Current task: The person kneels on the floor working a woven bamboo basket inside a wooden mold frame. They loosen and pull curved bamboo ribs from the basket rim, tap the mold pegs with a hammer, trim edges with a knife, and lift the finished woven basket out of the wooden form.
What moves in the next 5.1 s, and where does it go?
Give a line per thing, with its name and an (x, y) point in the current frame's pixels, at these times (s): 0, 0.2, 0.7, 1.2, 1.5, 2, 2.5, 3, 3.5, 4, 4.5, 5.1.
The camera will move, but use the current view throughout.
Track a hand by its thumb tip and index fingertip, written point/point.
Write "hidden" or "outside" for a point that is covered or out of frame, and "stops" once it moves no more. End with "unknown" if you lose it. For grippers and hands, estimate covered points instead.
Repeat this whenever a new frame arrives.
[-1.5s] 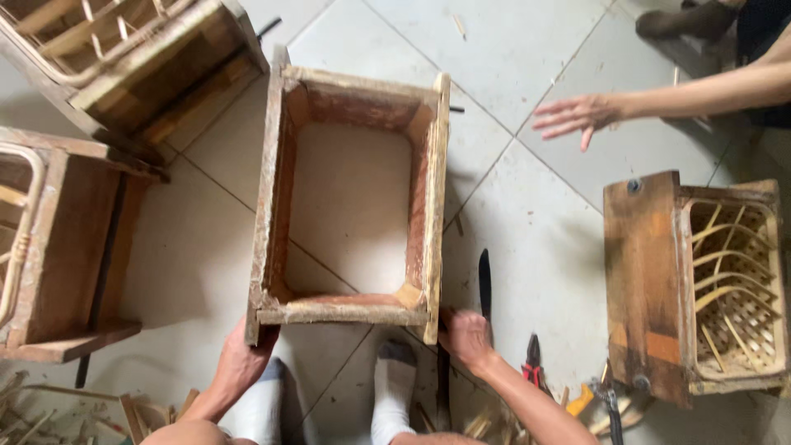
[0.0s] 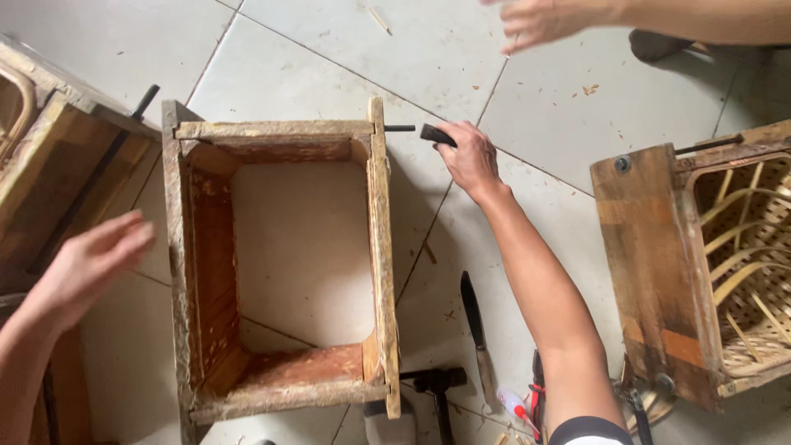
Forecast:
empty wooden mold frame: (284, 266) (284, 266) (281, 267) (287, 262) (276, 260) (279, 259) (281, 256) (301, 248) (312, 198) (545, 154) stops
black tubular socket wrench: (440, 136) (420, 123) (408, 130) (402, 135) (399, 135) (387, 139) (444, 134) (507, 296) (507, 296) (507, 296) (507, 296) (481, 352)
left hand: (153, 241)/(141, 220) (166, 123)/(168, 132) (196, 125)/(208, 130) (200, 122)/(207, 134) (199, 120)/(209, 123) (190, 121)/(199, 119) (208, 207)/(191, 182) (244, 407)/(209, 361) (255, 338)/(229, 293) (323, 219)/(311, 164) (286, 421)/(277, 385) (298, 426)/(282, 397)
right hand: (434, 148)/(434, 131) (422, 134)/(416, 118) (400, 146)/(392, 132) (393, 140)/(404, 151) (390, 134)/(402, 139) (385, 135)/(398, 145) (444, 143)/(453, 139) (436, 316)/(447, 282) (421, 346)/(432, 332) (477, 254)/(486, 235) (489, 306)/(522, 281) (473, 336)/(491, 330)

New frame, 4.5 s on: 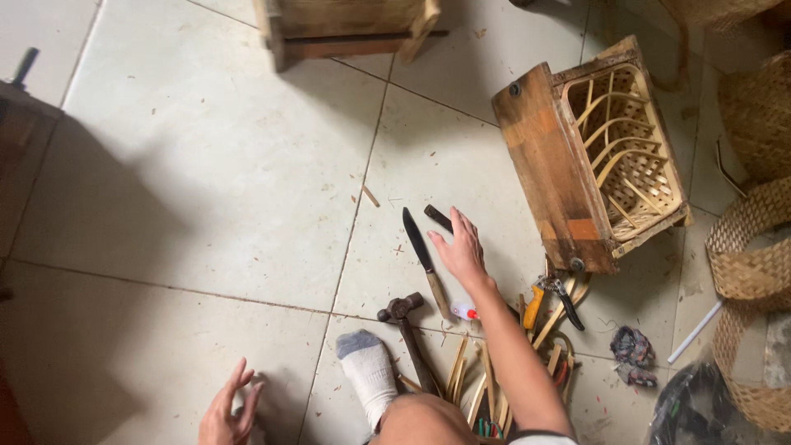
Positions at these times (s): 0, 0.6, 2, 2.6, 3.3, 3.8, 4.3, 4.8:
black tubular socket wrench: (440, 219) (427, 263) hidden hidden hidden hidden hidden hidden
wooden mold with woven basket and bamboo ribs: (593, 161) (593, 161) (593, 161) (593, 161) (559, 185) (465, 219) (352, 237) (338, 258)
left hand: (258, 385)/(240, 354) (272, 382)/(249, 356) (266, 327)/(260, 294) (277, 289)/(257, 265) (287, 285)/(262, 262) (401, 298)/(395, 256) (338, 388)/(343, 369) (252, 364)/(245, 298)
right hand: (428, 232)/(451, 205) (418, 260)/(433, 252) (519, 360)/(555, 349) (531, 138)/(579, 118) (485, 205)/(516, 196) (380, 282)/(406, 272) (341, 360)/(356, 341) (399, 361)/(415, 343)

